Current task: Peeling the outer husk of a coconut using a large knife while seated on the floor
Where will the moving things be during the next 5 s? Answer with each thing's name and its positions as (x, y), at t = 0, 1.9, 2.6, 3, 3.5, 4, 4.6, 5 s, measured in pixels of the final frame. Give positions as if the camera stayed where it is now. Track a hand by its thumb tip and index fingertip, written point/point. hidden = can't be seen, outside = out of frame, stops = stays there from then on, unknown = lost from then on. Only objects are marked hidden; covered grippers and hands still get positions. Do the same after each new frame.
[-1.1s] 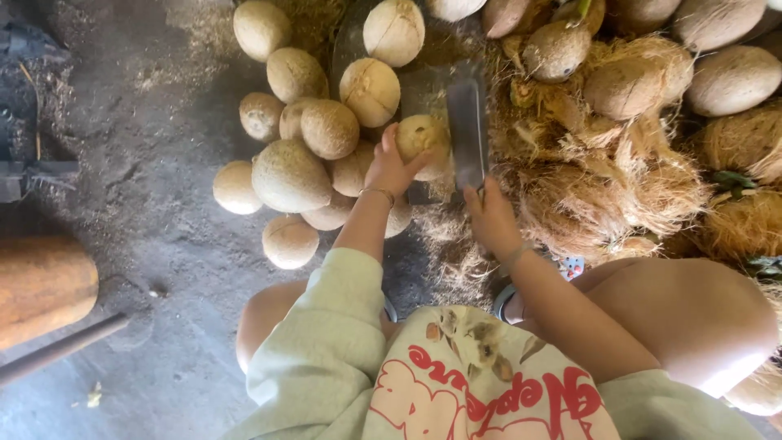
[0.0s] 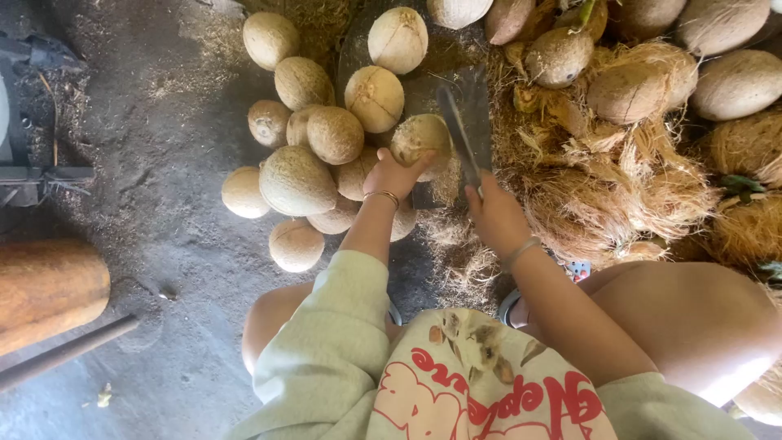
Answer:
small husked coconut: (423, 145) (438, 141) (442, 141) (445, 139) (439, 133) (442, 141) stops
large steel cleaver: (462, 147) (448, 112) stops
left hand: (438, 152)/(392, 160) (451, 166)/(421, 118) (454, 166)/(427, 118) (455, 161)/(428, 114) (440, 125)/(422, 142) (418, 125)/(418, 127) (415, 137)/(414, 150) (432, 127)/(426, 139)
right hand: (470, 188)/(476, 178) (459, 151)/(460, 127) (448, 148)/(452, 147) (487, 122)/(492, 121) (451, 163)/(450, 131) (441, 159)/(457, 124) stops

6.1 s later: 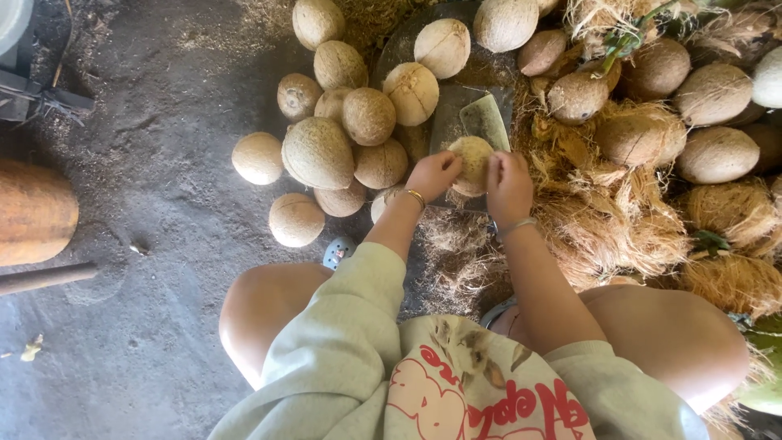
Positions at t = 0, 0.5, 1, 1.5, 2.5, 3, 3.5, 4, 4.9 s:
left hand: (463, 164)/(456, 177) (460, 162)/(453, 165) (437, 162)/(432, 160) (459, 166)/(463, 149) (476, 164)/(479, 162) (426, 153)/(421, 161) (460, 164)/(453, 139) (460, 160)/(451, 137) (465, 158)/(441, 142)
right hand: (492, 158)/(490, 161) (469, 170)/(475, 165) (465, 169)/(473, 158) (481, 162)/(481, 163) (487, 166)/(484, 158) (464, 182)/(470, 172) (465, 179)/(473, 177) (460, 181)/(465, 184) (479, 166)/(482, 171)

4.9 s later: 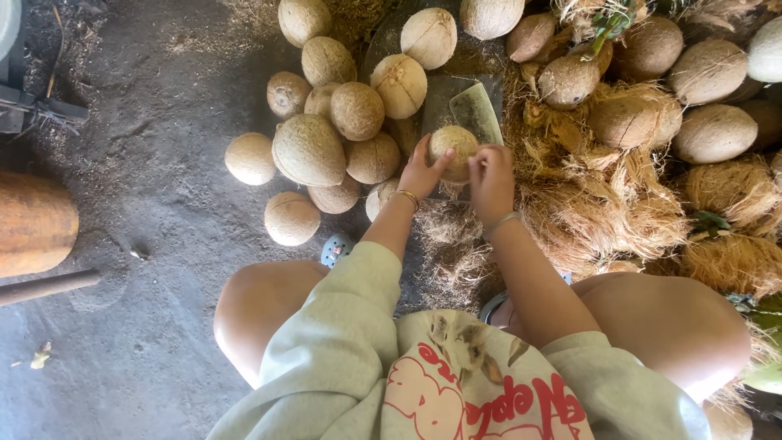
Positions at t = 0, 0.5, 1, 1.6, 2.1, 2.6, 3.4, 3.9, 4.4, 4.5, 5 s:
large steel cleaver: (480, 123) (480, 123) (488, 137) (508, 125) (486, 151) (496, 137) (505, 137) (499, 141) (502, 138) (503, 134) (499, 149)
left hand: (457, 149)/(433, 135) (469, 158)/(438, 124) (474, 191)/(443, 130) (460, 173)/(436, 131) (459, 161)/(426, 122) (462, 170)/(433, 130) (465, 182)/(437, 141) (461, 187)/(442, 140) (456, 196)/(432, 157) stops
right hand: (472, 156)/(476, 162) (472, 152)/(478, 149) (485, 193)/(499, 168) (505, 168)/(507, 184) (487, 190)/(496, 191) (492, 181)/(502, 185) (499, 176)/(502, 176) (495, 177)/(505, 182) (499, 175)/(503, 186) (498, 175)/(499, 183) (491, 185)/(493, 194)

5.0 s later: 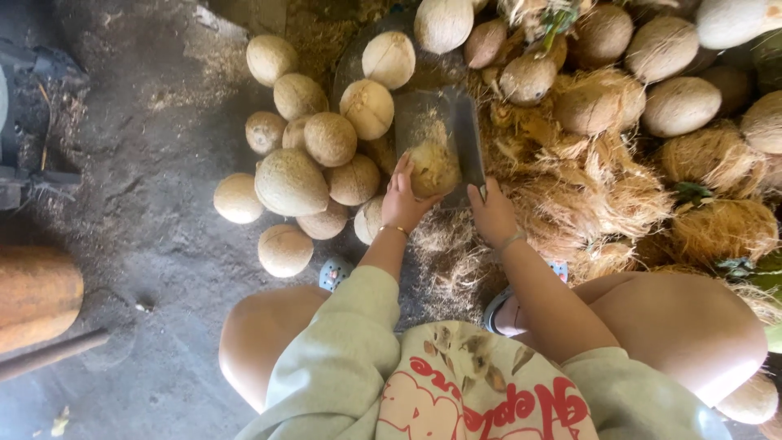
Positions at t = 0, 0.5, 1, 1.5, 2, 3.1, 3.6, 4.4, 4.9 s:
small husked coconut: (431, 170) (431, 171) (424, 160) (425, 160) (425, 159) (417, 160) (413, 163) (424, 167) (433, 170)
large steel cleaver: (470, 149) (471, 149) (459, 139) (466, 115) (463, 126) (465, 137) (470, 146) stops
left hand: (442, 200)/(412, 164) (436, 182)/(414, 155) (421, 162)/(396, 154) (419, 161)/(397, 155) (411, 156)/(394, 148) (394, 152)/(394, 139) (389, 157)/(393, 141) (430, 188)/(406, 150) (440, 196)/(430, 153)
right hand: (470, 185)/(475, 193) (470, 183)/(474, 190) (460, 173)/(469, 180) (468, 159)/(476, 161) (464, 168)/(467, 177) (465, 178)/(462, 187) (467, 186)/(472, 173) (451, 172)/(452, 169) (462, 184)/(460, 187)

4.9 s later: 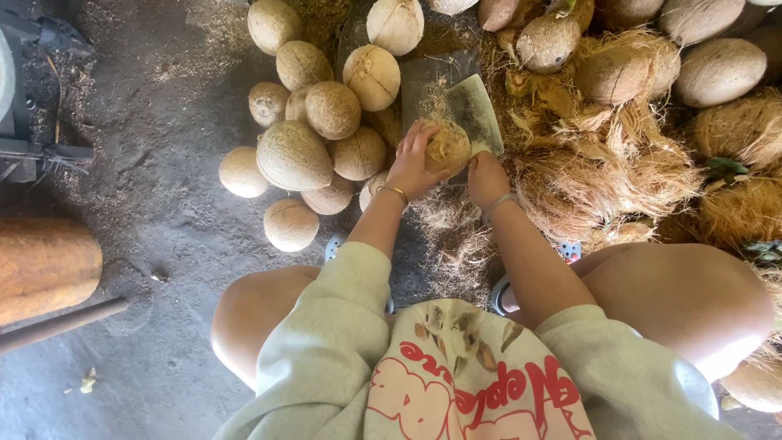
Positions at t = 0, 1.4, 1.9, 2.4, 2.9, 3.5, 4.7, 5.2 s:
small husked coconut: (442, 148) (442, 149) (441, 149) (441, 149) (431, 136) stops
large steel cleaver: (478, 121) (478, 121) (478, 121) (476, 120) (478, 109) (466, 104) (460, 112) (469, 104)
left hand: (449, 175)/(439, 129) (446, 178)/(437, 133) (446, 179)/(438, 132) (446, 182)/(441, 134) (441, 152)/(411, 117) (446, 147)/(417, 108) (452, 151)/(419, 119) (448, 144)/(421, 121)
right hand: (473, 161)/(471, 165) (469, 156)/(473, 155) (468, 158)/(475, 161) (475, 170)/(482, 169) (474, 144)/(477, 156) (464, 151)/(478, 159) (455, 154)/(467, 157) (464, 141)/(484, 143)

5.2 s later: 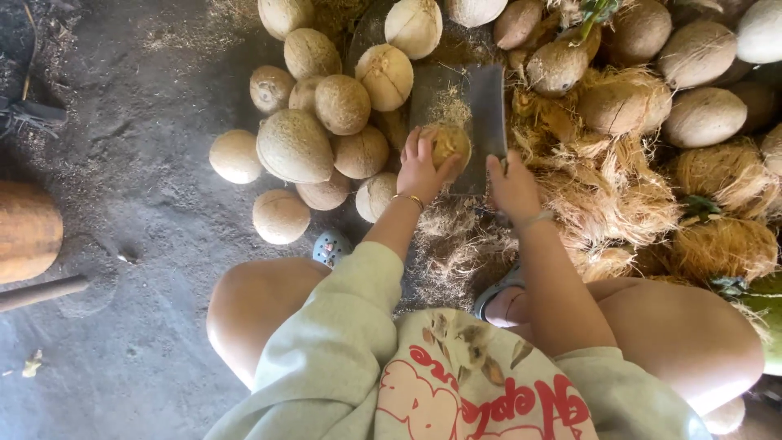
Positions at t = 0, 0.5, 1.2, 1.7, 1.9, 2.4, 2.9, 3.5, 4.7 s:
large steel cleaver: (489, 125) (492, 120) (502, 113) (493, 113) (493, 126) (490, 97) (472, 117) (480, 121) (491, 123)
left hand: (458, 160)/(434, 134) (459, 161)/(436, 135) (460, 161)/(437, 136) (461, 160)/(437, 136) (461, 159)/(437, 133) (455, 155)/(432, 129) (461, 158)/(417, 131) (436, 145)/(412, 127) (434, 147)/(413, 132)
right hand: (482, 159)/(497, 164) (486, 158)/(495, 169) (489, 150)/(493, 160) (490, 155)/(489, 164) (490, 157)/(489, 168) (488, 145)/(491, 154) (477, 156)/(488, 171) (486, 161)/(501, 177) (501, 166)/(512, 185)

